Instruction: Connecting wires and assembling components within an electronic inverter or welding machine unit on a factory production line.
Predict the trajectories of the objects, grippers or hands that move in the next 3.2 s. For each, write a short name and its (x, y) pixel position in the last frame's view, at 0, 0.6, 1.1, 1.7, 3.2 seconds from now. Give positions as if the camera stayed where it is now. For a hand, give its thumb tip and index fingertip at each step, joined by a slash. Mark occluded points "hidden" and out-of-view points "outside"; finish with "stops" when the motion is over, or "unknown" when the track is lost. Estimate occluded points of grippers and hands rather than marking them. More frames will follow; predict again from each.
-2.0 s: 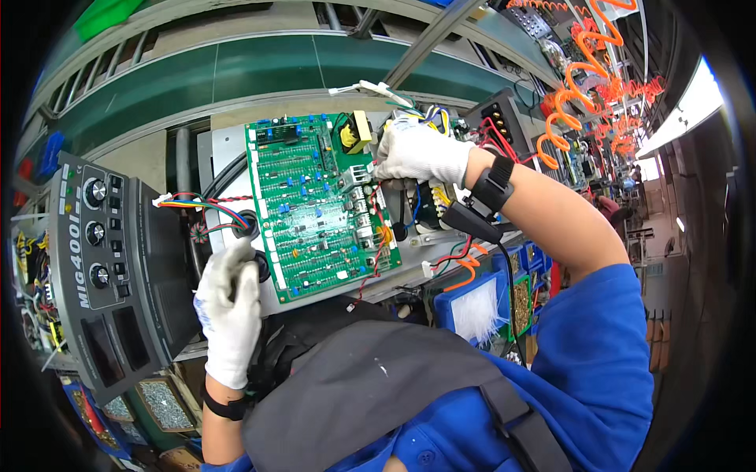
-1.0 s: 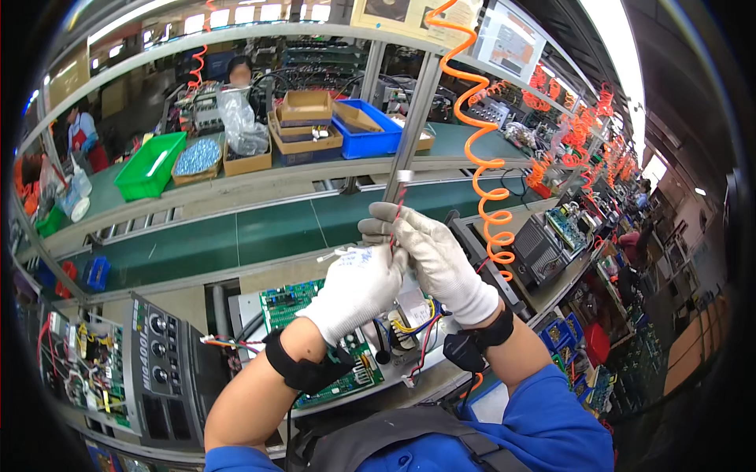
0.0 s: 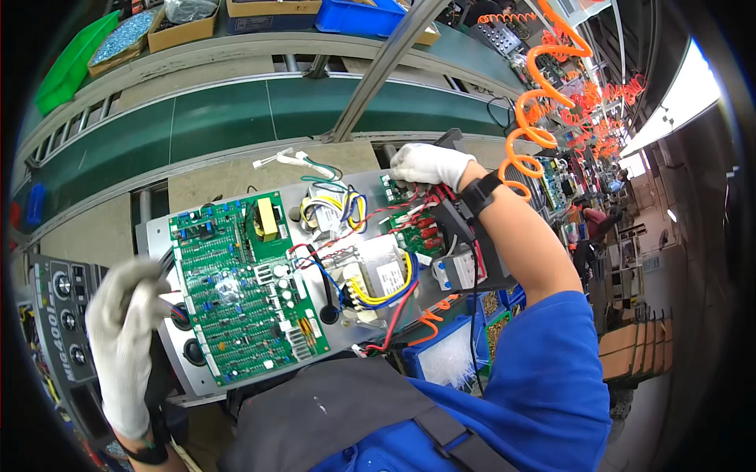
twisted red and black wire with white connector: (360, 224) (352, 240) (352, 242) (350, 235) (350, 235)
black and red cable bundle: (167, 260) (167, 260) (159, 274) (166, 279) (138, 213)
left hand: (146, 280)/(154, 269) (138, 330)/(145, 321) (141, 299)/(133, 275) (156, 296)/(152, 287) (123, 180)/(139, 184)
right hand: (393, 178)/(406, 187) (390, 181)/(406, 191) (390, 183)/(404, 189) (393, 171)/(413, 165) (334, 223)/(318, 204)

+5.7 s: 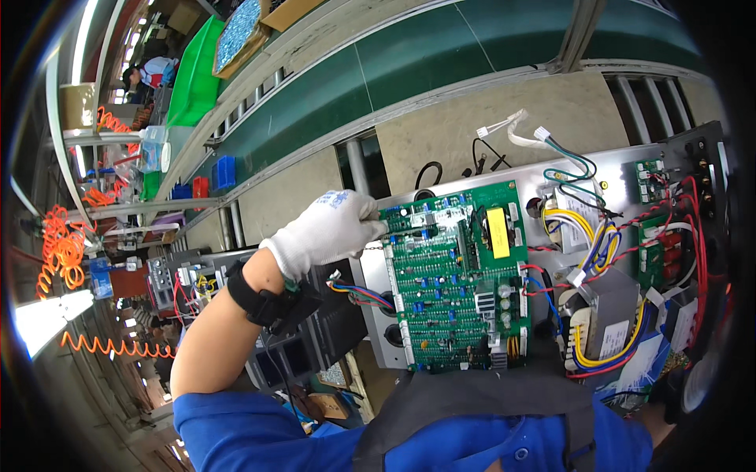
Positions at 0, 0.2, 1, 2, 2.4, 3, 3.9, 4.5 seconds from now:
black and red cable bundle: (378, 236) (358, 240) (360, 241) (356, 248) stops
multicolored wire bundle with white connector: (360, 293) (360, 293) (360, 293) (360, 293) (360, 293) (360, 293) (397, 323) (383, 307)
left hand: (382, 228)/(363, 237) (384, 220)/(374, 215) (370, 237)/(376, 213) (320, 209)/(332, 205) (335, 220)/(330, 200) (345, 246)/(337, 224) (409, 377)/(410, 353) (385, 347)/(381, 353)

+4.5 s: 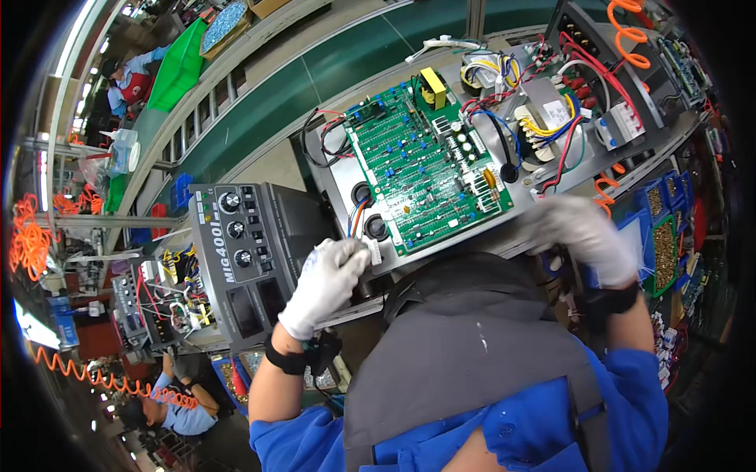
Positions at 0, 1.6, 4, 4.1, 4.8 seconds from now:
left hand: (368, 252)/(365, 264) (287, 225)/(289, 211) (384, 250)/(386, 229) (386, 251)/(388, 228) (375, 251)/(386, 235)
right hand: (558, 225)/(541, 222) (686, 265)/(690, 252) (423, 250)/(426, 244) (420, 250)/(424, 245) (415, 273)/(406, 255)

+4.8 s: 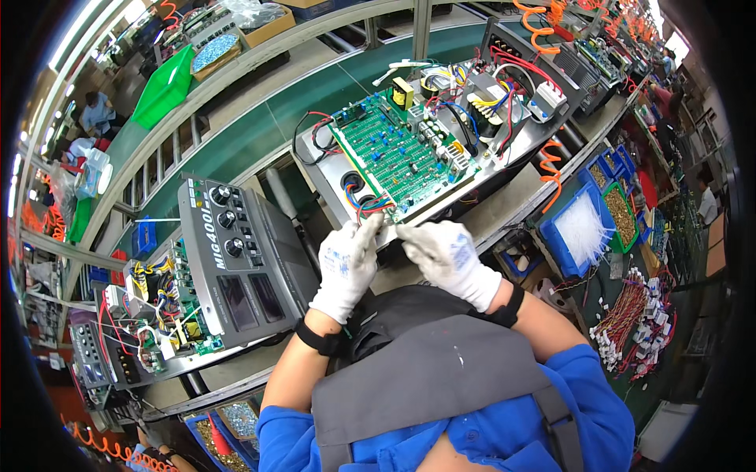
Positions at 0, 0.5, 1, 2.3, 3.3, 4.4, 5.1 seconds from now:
white zip tie: hidden (391, 234) (398, 243) (396, 248) (409, 252) stops
left hand: (366, 239)/(377, 215) (383, 265)/(384, 237) (387, 248)/(391, 242) (378, 261)/(382, 243) (420, 278)/(416, 268) (404, 264)/(397, 260) (378, 260)/(370, 260)
right hand: (409, 247)/(399, 229) (405, 235)/(405, 221) (411, 247)/(404, 236) (405, 225)/(385, 209) (499, 232)/(482, 227) (404, 260)/(401, 260) (474, 224)/(470, 225)

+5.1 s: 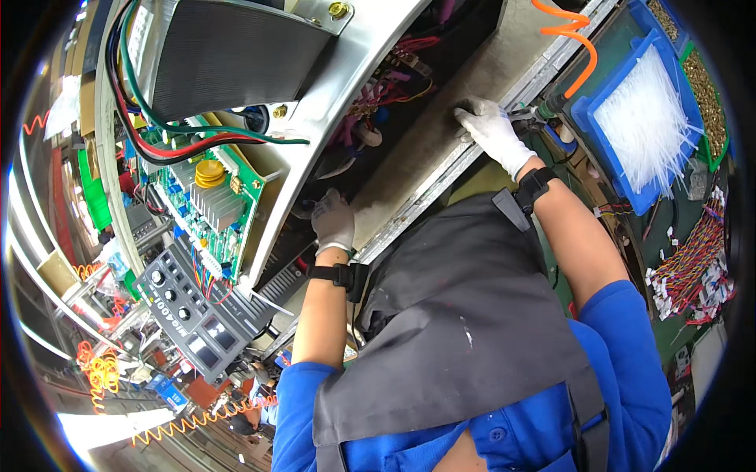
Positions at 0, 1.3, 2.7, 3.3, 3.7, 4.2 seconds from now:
left hand: (343, 196)/(338, 196) (350, 193)/(349, 187) (450, 176)/(429, 135) (371, 268)/(363, 256) (332, 272)/(324, 260) (240, 281)/(245, 276)
right hand: (455, 113)/(453, 111) (452, 92)/(453, 80) (474, 61)/(469, 61) (467, 58)/(467, 48) (493, 65)/(493, 52) (483, 72)/(485, 56)

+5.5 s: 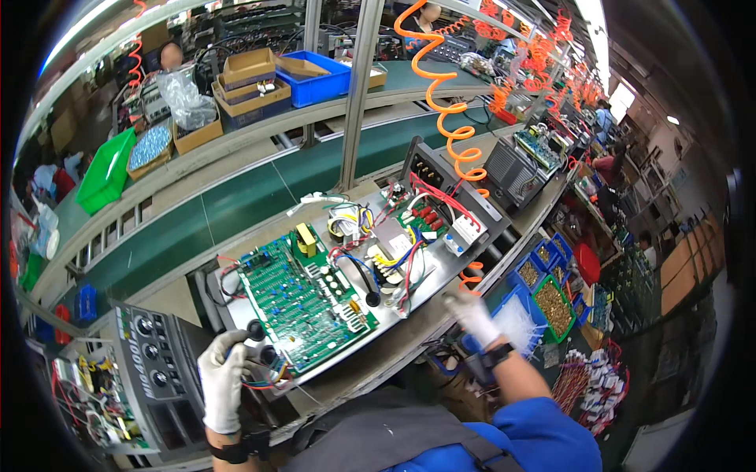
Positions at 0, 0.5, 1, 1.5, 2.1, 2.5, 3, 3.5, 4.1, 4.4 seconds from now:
yellow and blue wire harness with white connector: (353, 222) (353, 222) (355, 225) (285, 199) (312, 230) (310, 243) (308, 258) (312, 267) (320, 253) (324, 246)
left hand: (241, 348)/(244, 338) (262, 266)/(268, 241) (351, 238)/(339, 208) (249, 193)/(248, 187) (279, 247)/(282, 242) (290, 290)/(285, 277) (296, 277)/(297, 276) (299, 267)/(311, 277) (312, 283)/(309, 269) (257, 277)/(249, 252)
right hand: (447, 302)/(447, 296) (490, 210)/(486, 183) (477, 217)/(470, 196) (452, 217)/(445, 190) (318, 248)/(311, 238) (314, 271)/(297, 266) (317, 264)/(305, 257) (326, 260)/(310, 256) (304, 251)/(304, 260) (330, 259)/(326, 256)

